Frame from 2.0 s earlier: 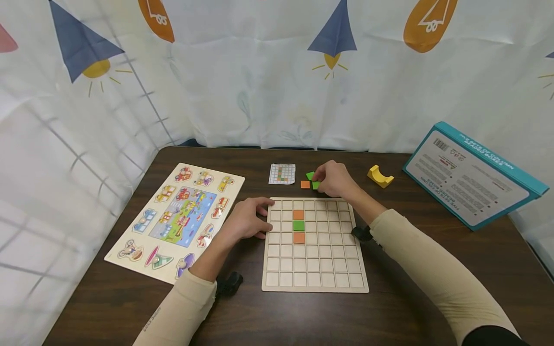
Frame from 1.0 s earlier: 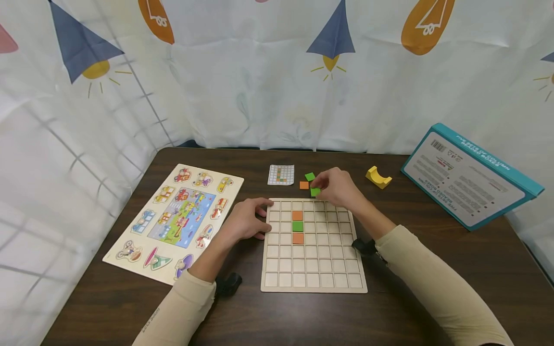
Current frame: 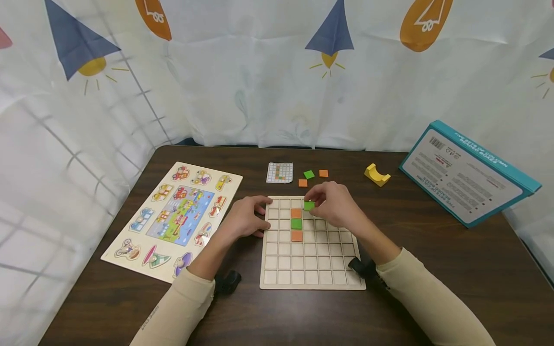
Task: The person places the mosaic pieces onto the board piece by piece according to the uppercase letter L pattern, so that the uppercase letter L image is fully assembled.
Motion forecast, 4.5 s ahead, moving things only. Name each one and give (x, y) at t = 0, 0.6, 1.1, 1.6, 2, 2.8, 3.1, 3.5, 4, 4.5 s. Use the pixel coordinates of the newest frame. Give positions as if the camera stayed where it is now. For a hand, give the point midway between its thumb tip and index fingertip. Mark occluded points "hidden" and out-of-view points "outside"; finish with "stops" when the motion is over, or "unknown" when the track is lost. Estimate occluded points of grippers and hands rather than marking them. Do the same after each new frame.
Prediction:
green square tile: (309, 206) (306, 218) (305, 226) (301, 236) (298, 243) (297, 248) stops
right hand: (301, 209) (296, 222) (296, 230) (292, 240) (290, 249) (290, 252) (290, 252) (290, 252) (288, 250) (293, 235)

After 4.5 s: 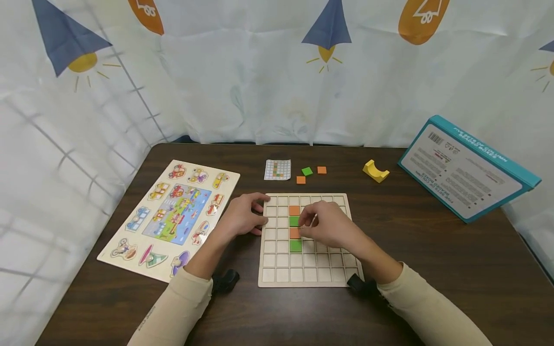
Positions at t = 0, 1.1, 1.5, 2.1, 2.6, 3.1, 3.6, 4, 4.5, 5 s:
right hand: (291, 234) (316, 179) (314, 173) (312, 170) (313, 171) (314, 171) (316, 171) (317, 171) (316, 175) (314, 179)

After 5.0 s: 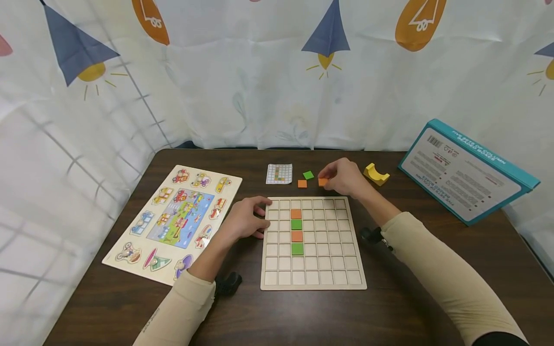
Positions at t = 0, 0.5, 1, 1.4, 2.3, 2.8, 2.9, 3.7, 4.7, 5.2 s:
orange square tile: (323, 182) (321, 187) (319, 196) (316, 206) (308, 229) (304, 238) (303, 240) (300, 255) (298, 261) (297, 261)
right hand: (315, 182) (314, 189) (310, 198) (307, 210) (299, 233) (296, 243) (295, 245) (292, 260) (290, 264) (290, 265)

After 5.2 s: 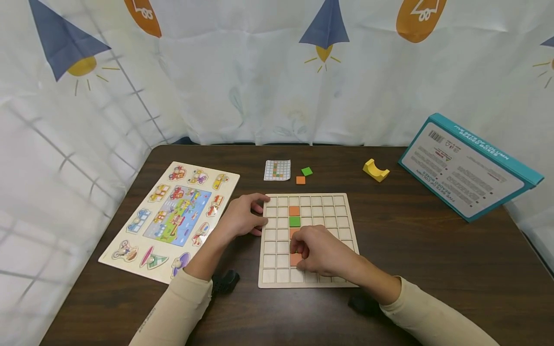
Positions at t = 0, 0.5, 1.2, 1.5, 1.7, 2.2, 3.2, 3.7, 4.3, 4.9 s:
right hand: (288, 263) (289, 264) (289, 256) (292, 243) (294, 233) (300, 202) (298, 171) stops

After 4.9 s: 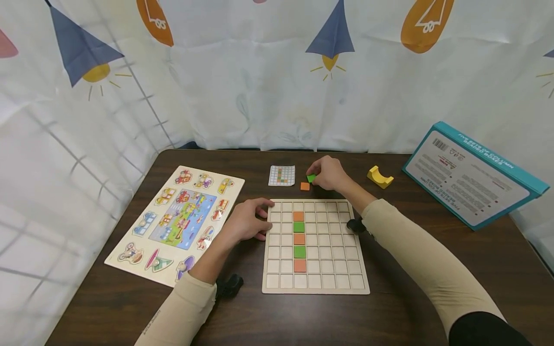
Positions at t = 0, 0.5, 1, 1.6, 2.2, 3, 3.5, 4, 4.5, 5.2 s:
green square tile: (311, 178) (311, 179) (312, 181) (314, 187) (314, 204) (317, 228) (317, 236) (316, 244) (315, 256) (314, 263)
right hand: (303, 179) (303, 179) (304, 181) (306, 190) (306, 207) (309, 232) (309, 240) (308, 250) (308, 262) (307, 269)

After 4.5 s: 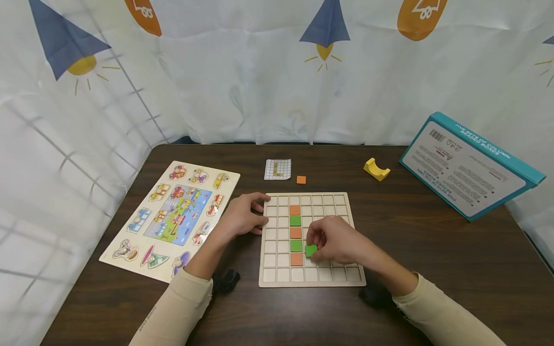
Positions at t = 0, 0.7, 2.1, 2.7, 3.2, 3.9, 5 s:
right hand: (304, 257) (303, 264) (304, 259) (306, 234) (303, 192) (296, 178) (292, 181)

